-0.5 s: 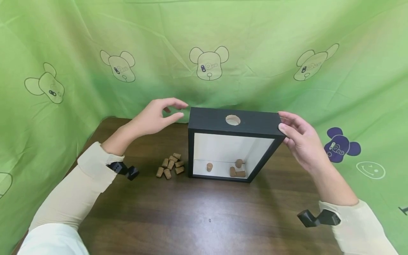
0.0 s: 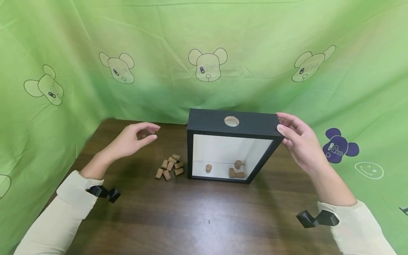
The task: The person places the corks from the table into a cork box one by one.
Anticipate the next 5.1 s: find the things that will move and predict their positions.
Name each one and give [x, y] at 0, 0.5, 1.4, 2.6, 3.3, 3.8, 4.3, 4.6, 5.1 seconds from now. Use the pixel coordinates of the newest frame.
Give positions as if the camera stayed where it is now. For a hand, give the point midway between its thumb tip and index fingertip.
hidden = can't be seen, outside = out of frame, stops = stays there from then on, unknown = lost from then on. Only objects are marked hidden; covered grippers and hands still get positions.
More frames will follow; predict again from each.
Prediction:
brown cork: [159, 174] [159, 174] [160, 173] [158, 173] [156, 160] [158, 141] [163, 124] [171, 118] [191, 112]
left hand: [169, 133] [164, 153] [171, 170] [171, 174] [168, 159] [171, 142] [177, 125] [184, 119] [203, 113]

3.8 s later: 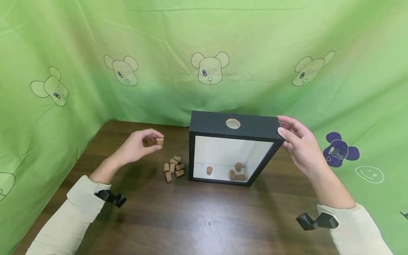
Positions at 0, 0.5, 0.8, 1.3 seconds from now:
brown cork: [160, 142] [165, 125] [174, 120] [193, 114]
left hand: [173, 143] [179, 126] [186, 121] [205, 115]

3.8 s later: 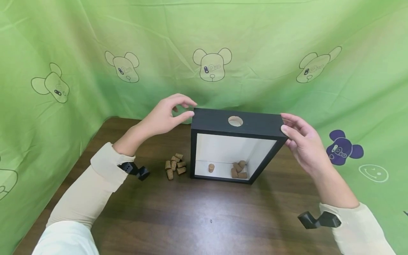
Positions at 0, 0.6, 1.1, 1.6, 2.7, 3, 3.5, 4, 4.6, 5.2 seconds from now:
brown cork: [168, 165] [168, 165] [168, 165] [168, 165] [165, 167] [165, 167] [162, 160] [159, 144] [163, 122] [176, 108]
left hand: [205, 111] [181, 129] [175, 151] [178, 161] [178, 167] [179, 169] [177, 162] [174, 145] [178, 123] [193, 110]

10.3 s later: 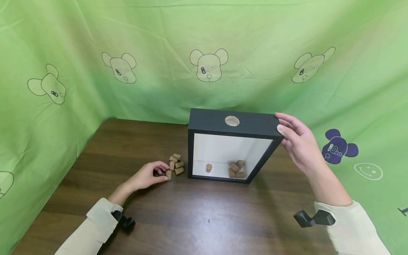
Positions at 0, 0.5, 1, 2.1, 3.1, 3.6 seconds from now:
brown cork: [168, 174] [167, 175] [166, 177] [161, 162] [169, 120] [193, 106]
left hand: [179, 174] [180, 175] [179, 178] [176, 162] [185, 121] [210, 107]

